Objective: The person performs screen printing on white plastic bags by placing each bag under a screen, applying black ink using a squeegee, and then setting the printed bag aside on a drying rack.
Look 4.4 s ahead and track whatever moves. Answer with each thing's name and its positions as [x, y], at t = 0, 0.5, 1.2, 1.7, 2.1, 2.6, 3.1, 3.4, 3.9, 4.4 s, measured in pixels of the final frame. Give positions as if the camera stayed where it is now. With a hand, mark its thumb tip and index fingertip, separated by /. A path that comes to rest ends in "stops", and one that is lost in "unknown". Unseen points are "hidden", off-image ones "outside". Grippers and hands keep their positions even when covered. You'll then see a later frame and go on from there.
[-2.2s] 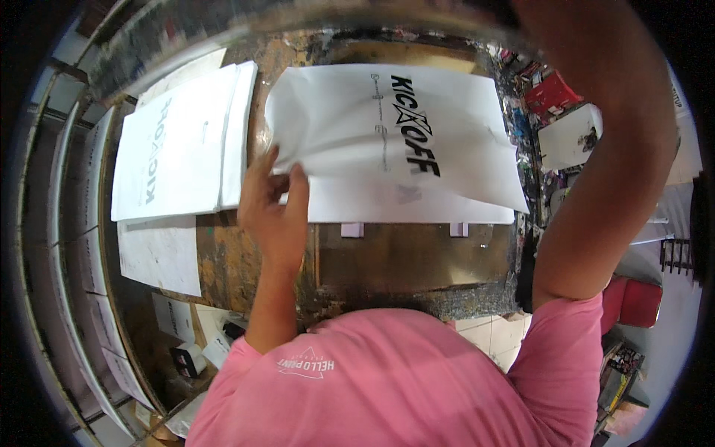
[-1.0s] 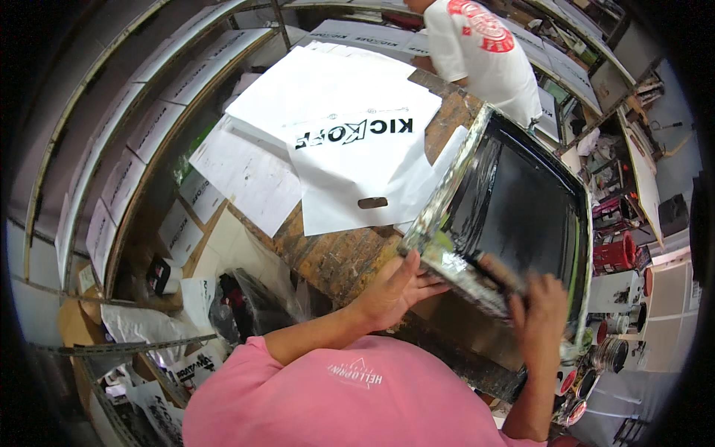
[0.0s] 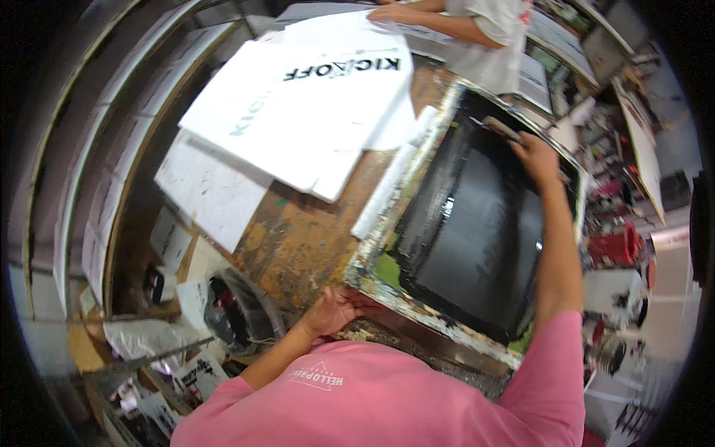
ink-stained screen printing frame: [475, 218] [493, 236] [572, 219] [590, 189] [608, 194] [573, 205] [490, 228] [484, 226] [486, 235] [510, 254]
wooden squeegee: [525, 148] [475, 303] hidden hidden [644, 167] [619, 183] [452, 314] [510, 179] [517, 165] [481, 321]
white KICKOFF plastic bag: [469, 284] [469, 284] [469, 284] [509, 234] [395, 185] [339, 136] [306, 132] stops
left hand: [320, 289]/[368, 295] [316, 273]/[369, 284] [410, 287]/[398, 231] [446, 217]/[438, 184] [279, 151]/[273, 124] [309, 106]/[297, 81] [329, 262]/[365, 271] [307, 277]/[354, 280] [294, 272]/[351, 282] [284, 267]/[358, 281]
right hand: [514, 143]/[524, 134] [460, 297]/[481, 287] [650, 217]/[629, 237] [672, 167]/[652, 198] [675, 188]/[653, 208] [635, 205]/[659, 166] [430, 319]/[445, 302] [491, 177]/[503, 168] [497, 160]/[508, 155] [467, 321]/[491, 308]

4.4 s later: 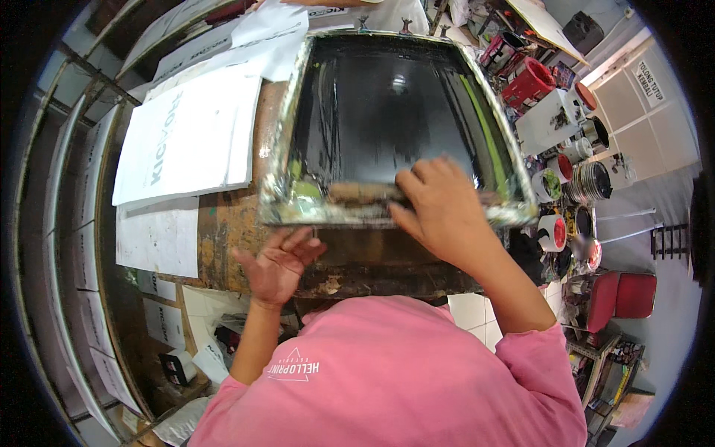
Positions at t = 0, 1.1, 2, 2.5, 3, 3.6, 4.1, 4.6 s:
ink-stained screen printing frame: [391, 123] outside [366, 39] [384, 119] [378, 126] [383, 123] [395, 112] [380, 17]
wooden squeegee: [408, 196] hidden [428, 7] [402, 216] [395, 78] [398, 82] [414, 175] outside
white KICKOFF plastic bag: hidden [393, 112] [225, 133] stops
left hand: [225, 250]/[285, 225] [320, 139]/[303, 113] [240, 135]/[222, 100] [284, 231]/[316, 223] [283, 255]/[318, 240] [263, 258]/[312, 240] [225, 250]/[283, 217] [350, 222]/[311, 180]
right hand: [395, 203]/[409, 178] outside [441, 10]/outside [392, 232]/[392, 207] [384, 85]/[388, 73] [381, 88]/[390, 77] [394, 186]/[409, 162] outside

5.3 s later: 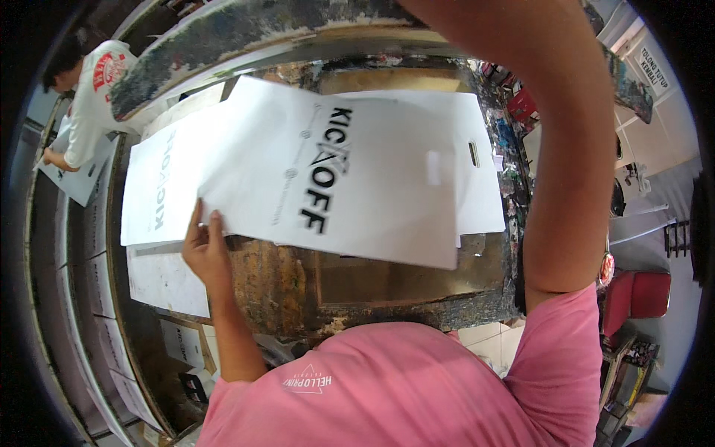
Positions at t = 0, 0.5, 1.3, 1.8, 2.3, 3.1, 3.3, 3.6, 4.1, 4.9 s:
ink-stained screen printing frame: [335, 28] [379, 49] hidden hidden [393, 90] [387, 167] [384, 161] [383, 160] [387, 159] [349, 150]
wooden squeegee: outside outside hidden hidden hidden [400, 256] [400, 234] [387, 118] [378, 96] [356, 97]
white KICKOFF plastic bag: [330, 173] [201, 181] stops
left hand: [215, 211]/[199, 197] [151, 203]/[132, 195] [498, 426]/[512, 382] [518, 434]/[529, 404] [521, 446]/[538, 410] [265, 272]/[319, 267] [270, 285]/[319, 274] [268, 301]/[319, 279] [259, 299]/[312, 285] [335, 245]/[299, 193]
right hand: outside outside/[422, 6] unknown

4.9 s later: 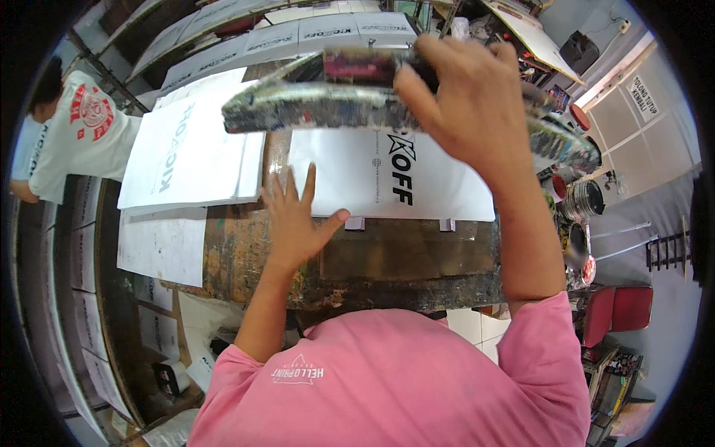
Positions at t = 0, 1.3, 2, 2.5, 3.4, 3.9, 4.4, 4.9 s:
ink-stained screen printing frame: [391, 103] [371, 34] [388, 150] [386, 149] [403, 141] [397, 61] [386, 15] [342, 28]
wooden squeegee: [402, 67] outside [396, 236] [386, 95] [410, 209] [398, 23] [404, 8] outside
white KICKOFF plastic bag: [391, 173] [202, 193] [205, 164] [205, 164] [205, 164] hidden hidden hidden
white KICKOFF plastic bag: hidden [382, 143] [382, 143] [382, 143] [382, 143] [382, 143] [397, 110] [242, 188]
left hand: [345, 213]/[315, 165] [130, 217]/[118, 209] [276, 247]/[313, 242] [269, 271]/[310, 260] [238, 258]/[294, 241] [351, 239]/[315, 199] [311, 161]/[295, 144] [155, 227]/[144, 215]
right hand: [397, 72]/[433, 70] outside [382, 249]/[385, 229] [369, 101]/[378, 93] [395, 224]/[409, 201] [414, 16]/[438, 34] outside outside

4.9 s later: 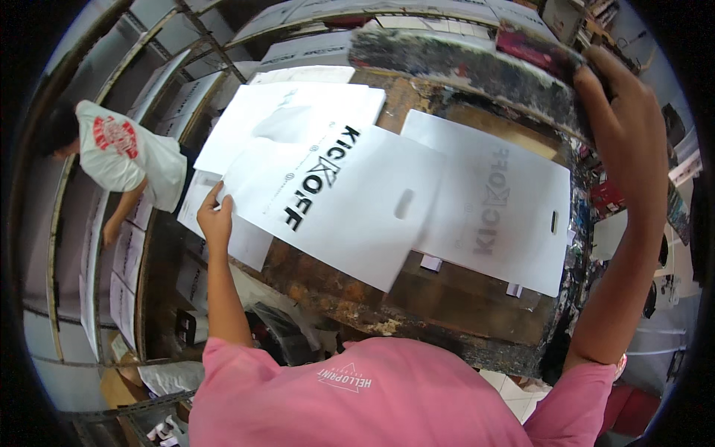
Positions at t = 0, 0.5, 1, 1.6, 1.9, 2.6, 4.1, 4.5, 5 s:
ink-stained screen printing frame: [486, 73] [492, 193] [483, 202] [486, 195] [480, 199] [487, 205] [530, 103] [492, 124] [498, 200]
wooden squeegee: [559, 61] [526, 203] [476, 274] [508, 134] [498, 127] [480, 282] hidden [564, 103] [504, 251]
white KICKOFF plastic bag: [330, 190] [285, 189] [285, 189] [285, 189] [285, 189] [285, 189] hidden hidden hidden
white KICKOFF plastic bag: [486, 201] [486, 201] hidden hidden hidden hidden [478, 190] [337, 197] [308, 183]
left hand: [228, 199]/[219, 184] [313, 228]/[390, 203] [346, 262]/[386, 265] [340, 278]/[381, 273] [343, 276]/[376, 276] [341, 262]/[385, 266] [374, 186]/[366, 165] [237, 202]/[228, 189] [326, 239]/[395, 239]
right hand: [580, 69]/[588, 62] [519, 217]/[537, 179] [470, 283]/[475, 267] [497, 135]/[496, 119] [483, 126]/[486, 114] [462, 292]/[473, 274] [585, 83]/[598, 104] [577, 116]/[584, 89] [495, 264]/[511, 246]

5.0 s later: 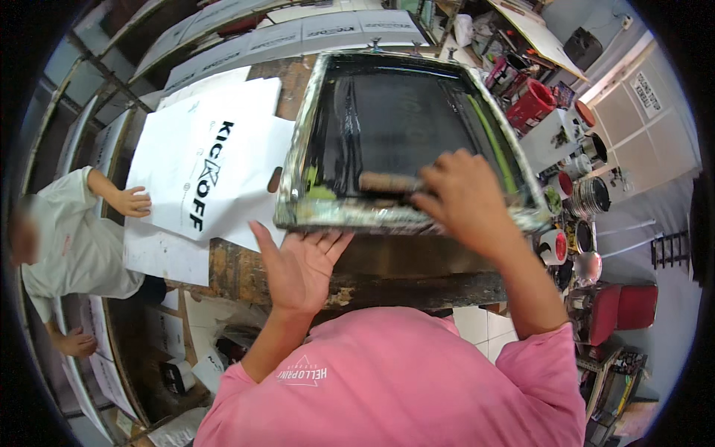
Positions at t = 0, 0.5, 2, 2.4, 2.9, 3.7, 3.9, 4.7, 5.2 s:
ink-stained screen printing frame: [402, 140] [400, 154] [365, 75] [355, 23] [370, 44] [401, 140] [401, 149] [402, 156] [409, 154]
wooden squeegee: [425, 187] [408, 170] [430, 42] outside [436, 5] [417, 166] [407, 93] [416, 216] [429, 220]
white KICKOFF plastic bag: [376, 147] [376, 147] [376, 147] [386, 113] [268, 179] [216, 181] stops
left hand: [248, 224]/[317, 208] [284, 260]/[320, 256] [366, 230]/[324, 194] [344, 155]/[325, 134] [183, 218]/[171, 202] [288, 239]/[330, 227] [296, 246]/[332, 242] [293, 248]/[332, 242] [280, 244]/[328, 234]
right hand: [420, 200]/[431, 180] [395, 183]/[398, 166] [447, 47]/[469, 37] [499, 12]/outside [444, 9]/outside [418, 173]/[411, 152] [399, 103]/[393, 88] [401, 226]/[406, 207] [405, 234]/[418, 213]

